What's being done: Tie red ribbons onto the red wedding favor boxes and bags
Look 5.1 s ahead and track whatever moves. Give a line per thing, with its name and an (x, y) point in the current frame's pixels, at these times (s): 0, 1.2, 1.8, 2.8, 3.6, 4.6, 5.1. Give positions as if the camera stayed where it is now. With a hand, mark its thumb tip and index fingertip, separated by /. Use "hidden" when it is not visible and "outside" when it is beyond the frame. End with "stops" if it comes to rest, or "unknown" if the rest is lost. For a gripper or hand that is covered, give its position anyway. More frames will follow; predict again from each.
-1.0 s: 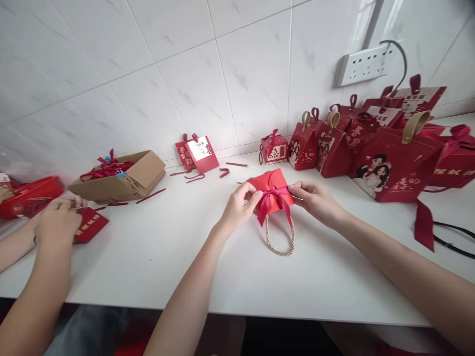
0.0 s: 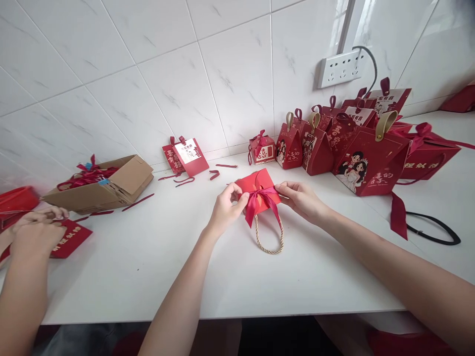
left hand: (248, 194)/(240, 200) (255, 196)/(239, 177) (258, 195)/(242, 180) (258, 194)/(242, 180) (256, 193)/(241, 180) (256, 195)/(240, 180) (257, 198)/(241, 179)
right hand: (274, 185)/(280, 197) (275, 183)/(273, 191) (267, 200)/(266, 183) (267, 205)/(265, 183) (266, 208)/(264, 184) (271, 186)/(277, 196) (272, 188)/(278, 197)

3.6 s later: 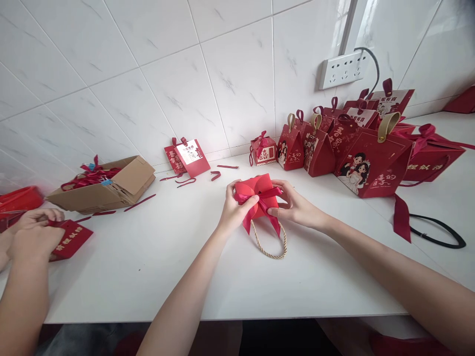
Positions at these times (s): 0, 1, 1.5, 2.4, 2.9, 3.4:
right hand: (267, 209)/(265, 185) (272, 188)/(278, 198) (273, 189)/(279, 199) (273, 190)/(280, 202) (272, 191)/(277, 200) (265, 228)/(265, 178)

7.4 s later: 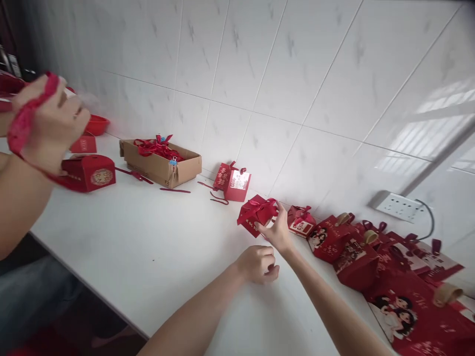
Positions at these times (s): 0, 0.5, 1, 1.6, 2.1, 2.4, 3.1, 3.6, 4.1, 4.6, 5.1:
red favor box with gold lettering: (256, 216) (314, 257) (311, 262) (320, 274) (308, 268) (305, 267) (303, 265) (294, 259) (313, 270) (300, 299) (312, 318)
red satin ribbon: (258, 208) (293, 246) (293, 248) (299, 268) (294, 265) (294, 265) (296, 266) (324, 272) (314, 281) (302, 283) (308, 296)
left hand: (276, 268)/(268, 273) (289, 256)/(289, 244) (294, 259)/(283, 236) unknown
right hand: (258, 222)/(276, 200) (289, 272)/(318, 250) (305, 278)/(316, 257) (325, 277)/(323, 293) (312, 293)/(315, 304) (312, 295)/(313, 307) (312, 296)/(321, 315) (385, 291)/(408, 318) (320, 283)/(319, 275) (359, 274)/(364, 270) (322, 295)/(318, 301)

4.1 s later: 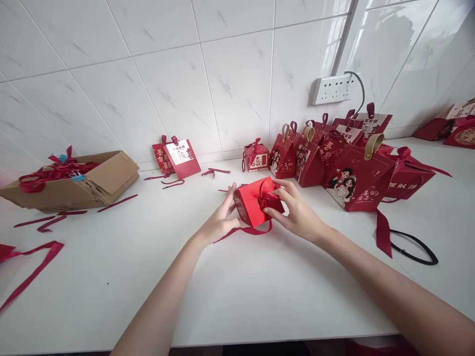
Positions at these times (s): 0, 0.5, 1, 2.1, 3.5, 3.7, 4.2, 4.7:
red favor box with gold lettering: (258, 202) (255, 232) (267, 241) (270, 249) stops
red satin ribbon: (263, 210) (253, 219) (261, 226) (263, 242) (228, 210) (250, 200) (233, 190) (296, 169)
left hand: (244, 217)/(241, 185) (236, 197)/(241, 193) (258, 225)/(261, 218) (264, 237)/(258, 238) (181, 173)/(177, 173) (192, 133)/(188, 131) (240, 140)/(237, 90) (303, 169)/(299, 181)
right hand: (266, 209)/(266, 203) (292, 182)/(297, 175) (267, 219)/(267, 226) (264, 234)/(270, 239) (266, 204)/(277, 224) (275, 165)/(270, 180) (288, 141)/(304, 172) (294, 100)/(315, 150)

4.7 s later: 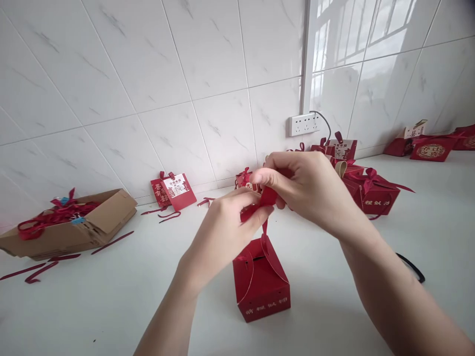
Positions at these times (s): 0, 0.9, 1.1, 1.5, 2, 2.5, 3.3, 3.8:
red satin ribbon: (265, 206) (239, 216) (234, 216) (250, 208) (257, 225) (247, 209) (240, 196) (234, 208)
left hand: (270, 206)/(271, 215) (233, 201)/(242, 180) (236, 197)/(238, 186) (254, 219)/(246, 216) (264, 240)/(260, 239) (254, 216)/(246, 213) (231, 182)/(232, 196) (230, 180)/(230, 197)
right hand: (243, 171)/(274, 193) (271, 152)/(279, 167) (261, 162)/(270, 170) (253, 193)/(258, 204) (256, 212)/(258, 225) (253, 200)/(241, 169) (247, 183)/(252, 152) (241, 222)/(239, 228)

